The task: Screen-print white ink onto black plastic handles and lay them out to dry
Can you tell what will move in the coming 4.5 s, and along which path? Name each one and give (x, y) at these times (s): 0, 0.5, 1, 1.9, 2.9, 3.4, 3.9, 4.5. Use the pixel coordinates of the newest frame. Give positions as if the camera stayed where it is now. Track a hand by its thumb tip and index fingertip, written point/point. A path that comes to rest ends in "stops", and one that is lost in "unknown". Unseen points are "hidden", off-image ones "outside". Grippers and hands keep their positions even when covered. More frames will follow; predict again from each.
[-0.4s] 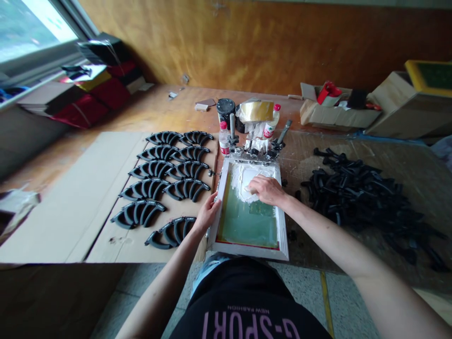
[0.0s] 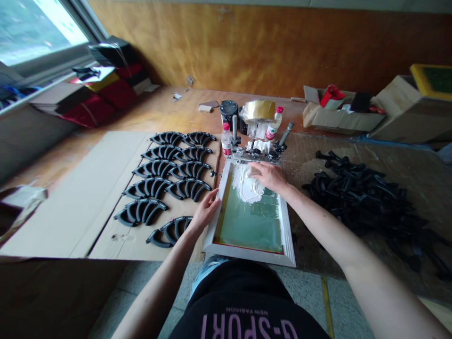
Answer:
screen printing frame with green mesh: (251, 209) (280, 154) (286, 151) stops
small ink-covered squeegee: (254, 170) (259, 140) stops
large cardboard sheet: (119, 193) (119, 193) (119, 193) (119, 193) (131, 205) (55, 205) outside (19, 213)
black plastic handle: (157, 239) (157, 239) (157, 239) (164, 222) (174, 223) hidden hidden hidden
black plastic handle: hidden (257, 191) (202, 213) (199, 210) (205, 213) hidden hidden hidden
left hand: (220, 198)/(219, 191) (209, 154)/(221, 155) (197, 214)/(203, 222) (164, 223)/(169, 234) (45, 258)/(49, 260) (0, 246)/(1, 247) outside outside/(22, 281)
right hand: (253, 177)/(249, 168) (271, 184)/(271, 178) (206, 225)/(203, 218) (177, 231)/(189, 215) unknown

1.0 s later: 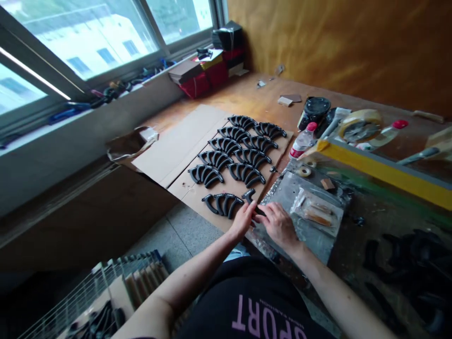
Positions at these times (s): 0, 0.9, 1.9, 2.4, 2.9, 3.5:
large cardboard sheet: (208, 160) (208, 160) (199, 166) (165, 146) (139, 140) (149, 144)
black plastic handle: (210, 203) (216, 191) (222, 195) hidden hidden hidden
black plastic handle: (253, 202) (245, 196) (250, 201) hidden hidden hidden
left hand: (255, 202)/(255, 211) (218, 193)/(218, 203) (150, 177)/(151, 179) (136, 159)/(136, 159) (98, 163)/(96, 167) (135, 184)/(143, 186)
right hand: (260, 216)/(258, 208) (227, 205)/(239, 196) unknown

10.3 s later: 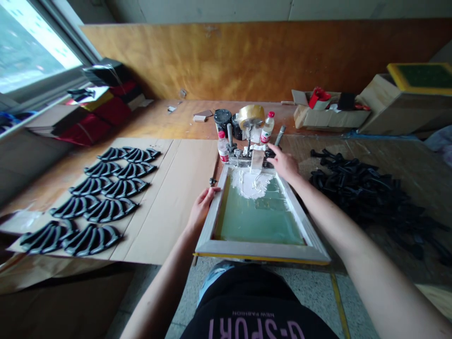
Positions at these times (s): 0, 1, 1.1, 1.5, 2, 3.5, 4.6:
screen printing frame with green mesh: (257, 211) (266, 170) (266, 170) (269, 165) (268, 184) (260, 204) (252, 213)
small ink-covered squeegee: (257, 161) (257, 161) (257, 161) (257, 161) (257, 161) (257, 161) (255, 198)
black plastic handle: hidden (300, 195) (295, 186) (253, 196) hidden hidden hidden
left hand: (215, 189)/(220, 189) (194, 215)/(185, 226) (193, 207)/(188, 217) (206, 159)/(218, 170) (208, 169)/(219, 173) (212, 181)/(220, 186) (224, 203)/(221, 196)
right hand: (270, 161)/(269, 150) (299, 196)/(302, 184) (294, 191)/(295, 179) (259, 199)/(253, 195) (251, 207)/(245, 198) (298, 179)/(299, 168) (255, 198)/(251, 200)

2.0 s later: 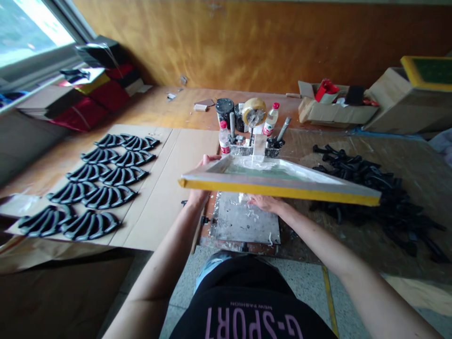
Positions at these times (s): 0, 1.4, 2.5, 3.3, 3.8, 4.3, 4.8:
screen printing frame with green mesh: (268, 177) (260, 197) (252, 205) (277, 157) stops
small ink-covered squeegee: (259, 146) (259, 146) (257, 189) (263, 143) stops
black plastic handle: hidden hidden hidden (255, 188) (171, 215) (178, 220) (177, 219)
black plastic handle: hidden hidden hidden hidden (313, 183) (275, 183) (247, 190)
left hand: (209, 159)/(219, 163) (212, 172)/(221, 177) (224, 194)/(221, 188) (218, 166)/(227, 168) (180, 212)/(180, 223) (186, 191)/(186, 199) (206, 153)/(214, 158)
right hand: (250, 200)/(245, 191) (299, 173)/(301, 163) (255, 191)/(251, 192) (261, 192)/(259, 187) (314, 190)/(310, 187) (278, 184)/(273, 180) (246, 195)/(242, 183)

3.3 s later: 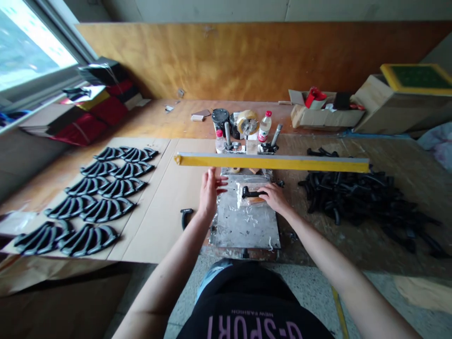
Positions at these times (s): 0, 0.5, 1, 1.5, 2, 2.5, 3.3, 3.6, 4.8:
screen printing frame with green mesh: (267, 162) (267, 162) (267, 162) (267, 161) (252, 209) (249, 209) (251, 209) (268, 157) (263, 163)
small ink-covered squeegee: (251, 147) (251, 147) (251, 147) (251, 147) (251, 147) (249, 191) (251, 164) (253, 148) (253, 148)
black plastic handle: (251, 193) (170, 225) (178, 229) (176, 228) (173, 224) stops
black plastic handle: hidden (310, 185) (272, 187) (245, 196) hidden hidden hidden (252, 193) (171, 236)
left hand: (215, 173)/(224, 175) (179, 221)/(179, 232) (184, 200)/(184, 207) (203, 161)/(211, 166) (214, 201)/(218, 196) (223, 209)/(219, 200) (214, 202)/(219, 199) (199, 160)/(214, 163) (180, 204)/(179, 212)
right hand: (259, 197)/(256, 192) (311, 192)/(306, 190) (275, 188)/(269, 184) (244, 201)/(239, 189) (283, 179)/(280, 171) (256, 192)/(251, 194) (255, 168)/(251, 153) (268, 185)/(267, 178) (270, 189)/(269, 186)

